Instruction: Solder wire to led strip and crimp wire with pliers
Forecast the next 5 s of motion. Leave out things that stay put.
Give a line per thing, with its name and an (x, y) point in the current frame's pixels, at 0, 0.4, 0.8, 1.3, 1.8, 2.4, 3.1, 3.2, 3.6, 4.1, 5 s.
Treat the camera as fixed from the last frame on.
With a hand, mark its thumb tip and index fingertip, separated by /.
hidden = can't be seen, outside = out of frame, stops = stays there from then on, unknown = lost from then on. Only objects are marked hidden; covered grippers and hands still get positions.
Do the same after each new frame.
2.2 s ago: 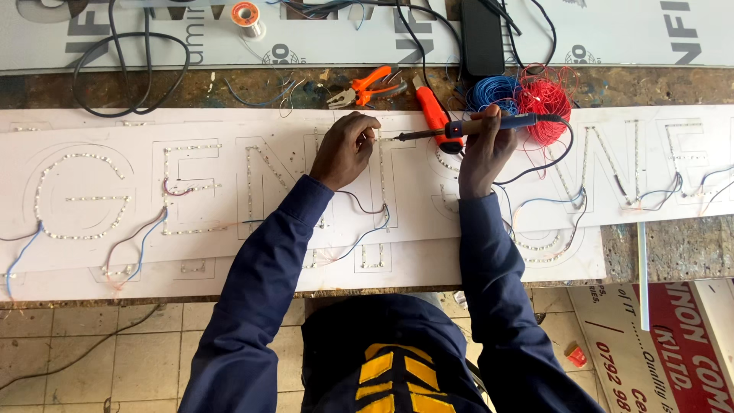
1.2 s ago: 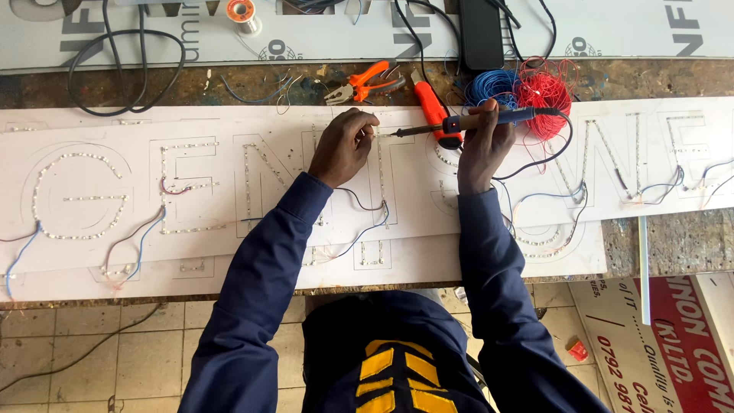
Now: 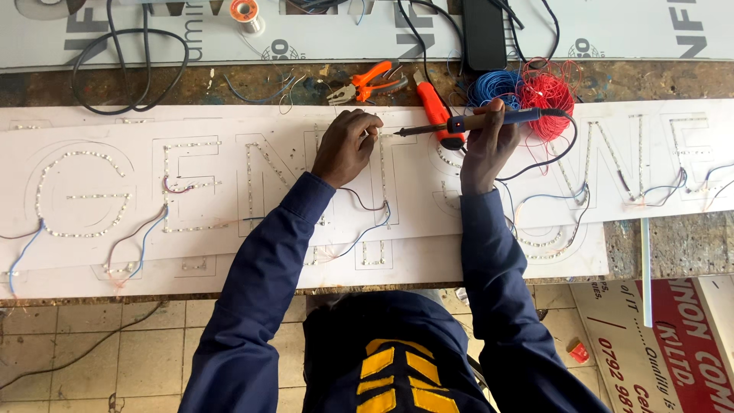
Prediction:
piece of solder wire: (382, 135) (382, 135) (383, 135) (382, 135) (371, 138) (372, 145) stops
left hand: (372, 138)/(380, 128) (371, 138)/(381, 128) (372, 137)/(381, 128) (369, 134)/(379, 125) (359, 139)/(365, 138) (359, 144)/(366, 145) stops
right hand: (503, 102)/(475, 112) (498, 104)/(476, 114) (500, 103)/(475, 113) (503, 104)/(474, 114) (493, 102)/(465, 113) (484, 100)/(458, 115) stops

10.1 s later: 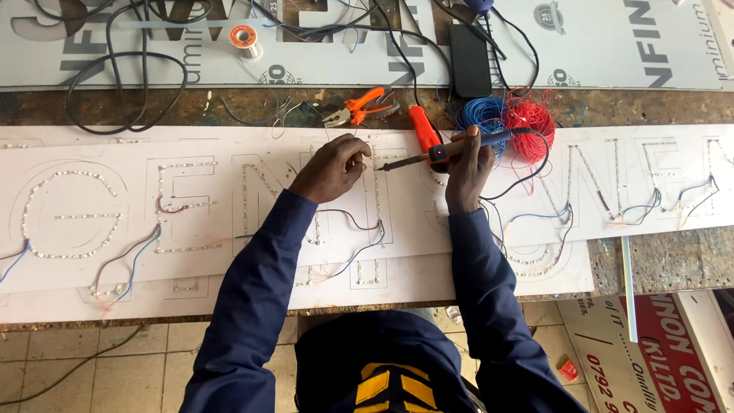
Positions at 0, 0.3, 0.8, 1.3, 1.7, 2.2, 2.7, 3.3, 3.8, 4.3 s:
blue-handled soldering iron: (447, 150) (447, 149) (447, 149) (447, 149) (448, 149) (450, 149) (455, 143) (471, 137) (469, 141) (413, 134)
piece of solder wire: (368, 166) (368, 165) (368, 165) (369, 165) (369, 166) (365, 160) (331, 137) (363, 145) hidden hidden
left hand: (362, 166)/(368, 158) (361, 167)/(368, 157) (361, 165)/(367, 157) (362, 166)/(369, 158) (363, 167)/(370, 159) (358, 161)/(364, 153) (323, 139)/(327, 131) (358, 151)/(358, 145) (356, 145)/(355, 145) (294, 112)/(301, 111)
right hand: (476, 125)/(451, 139) (477, 126)/(452, 138) (477, 125)/(452, 138) (478, 126)/(453, 139) (479, 127)/(452, 140) (482, 127)/(455, 139) (491, 129)/(468, 132) (504, 126)/(483, 129) (501, 129)/(477, 131) (419, 141)/(417, 129)

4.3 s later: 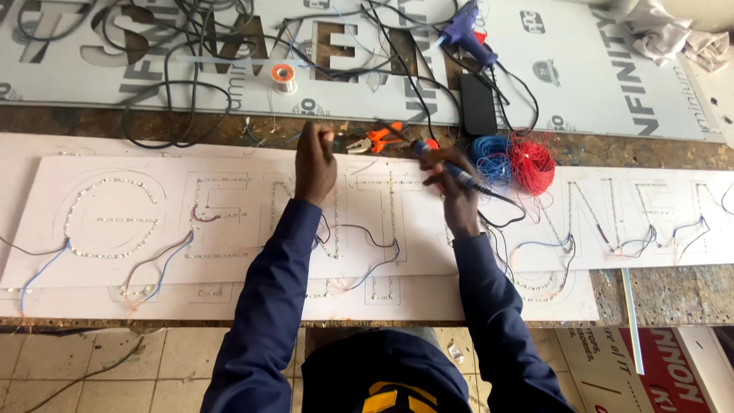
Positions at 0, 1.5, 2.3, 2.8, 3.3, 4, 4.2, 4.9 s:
blue-handled soldering iron: (430, 155) (365, 143) (364, 145) (366, 135) stops
left hand: (323, 134)/(329, 134) (305, 127)/(297, 115) (301, 121)/(291, 111) (313, 124)/(304, 108) (346, 142)/(353, 133) (354, 146)/(357, 144) (339, 136)/(341, 133) (355, 152)/(366, 149)
right hand: (435, 162)/(433, 152) (384, 146)/(365, 145) (396, 134)/(375, 147) (394, 135)/(381, 147) (408, 163)/(401, 162) (404, 183)/(400, 174) (396, 169)/(394, 157) (387, 153)/(379, 147)

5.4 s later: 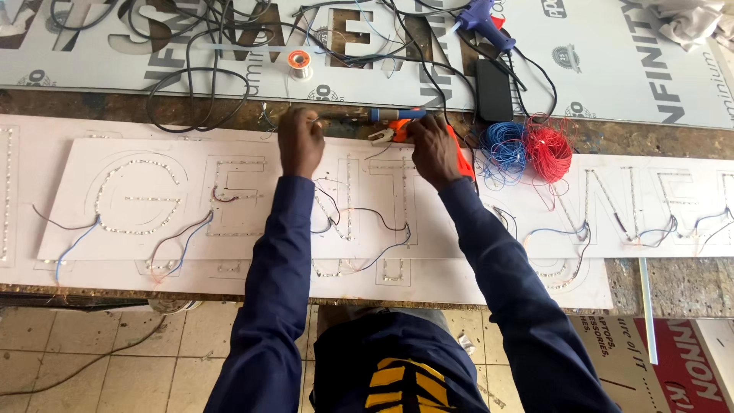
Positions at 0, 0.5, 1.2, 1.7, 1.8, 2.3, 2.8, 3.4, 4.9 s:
orange-handled pliers: (398, 132) (417, 111) (445, 140) (454, 139) (453, 137) (447, 139) (445, 144) (442, 149) (453, 134)
short red wire piece: (376, 153) (376, 153) (400, 148) (417, 144) (416, 144) (431, 143) (428, 161) (425, 164) (389, 134)
left hand: (315, 123)/(315, 116) (287, 115)/(290, 120) (390, 130)/(397, 97) (411, 142)/(420, 138) (410, 141)/(414, 135) (429, 145)/(430, 141) (433, 157)/(436, 156) (429, 161)/(431, 161) (382, 127)/(385, 123)
right hand: (415, 137)/(409, 136) (426, 130)/(420, 123) (426, 138)/(424, 139) (425, 139)/(427, 140) (424, 137)/(424, 141) (431, 138)/(434, 129) (433, 138)/(436, 135) (428, 143)/(436, 143) (425, 138)/(430, 128)

